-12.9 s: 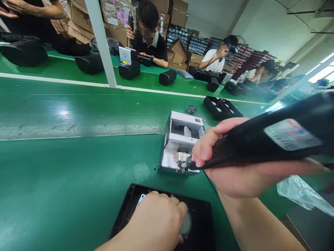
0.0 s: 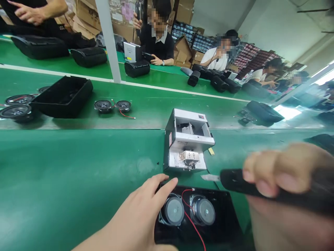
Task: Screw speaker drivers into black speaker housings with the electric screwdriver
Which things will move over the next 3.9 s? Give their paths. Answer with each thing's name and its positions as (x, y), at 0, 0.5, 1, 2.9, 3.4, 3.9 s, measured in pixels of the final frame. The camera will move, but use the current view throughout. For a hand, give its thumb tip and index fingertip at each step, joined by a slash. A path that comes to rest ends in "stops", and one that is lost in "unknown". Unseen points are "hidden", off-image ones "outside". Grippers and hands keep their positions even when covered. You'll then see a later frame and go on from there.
black electric screwdriver: hidden (287, 136) hidden hidden (272, 127) hidden
wired pair of round speaker drivers: (113, 106) (113, 106) (113, 106) (143, 106) (137, 105) (85, 172)
left hand: outside/(174, 182) (161, 222)/(174, 194) (166, 233)/(174, 200) (148, 112)/(146, 105) (146, 111)/(141, 104) (100, 175)/(101, 160)

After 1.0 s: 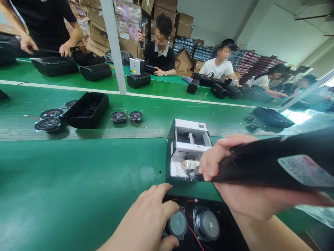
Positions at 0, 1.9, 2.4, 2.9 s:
wired pair of round speaker drivers: (127, 116) (147, 116) (141, 115) (93, 180)
left hand: (168, 245)/(176, 210) (151, 121)/(150, 114) (149, 120)/(145, 113) (106, 183)/(107, 168)

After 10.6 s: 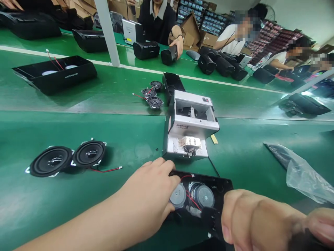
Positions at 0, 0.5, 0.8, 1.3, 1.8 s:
black electric screwdriver: (261, 230) (280, 200) (297, 173) hidden (311, 72)
left hand: (171, 204)/(175, 190) (181, 213)/(184, 196) (190, 208)/(185, 204) (195, 210)/(189, 203) (184, 135)/(188, 140)

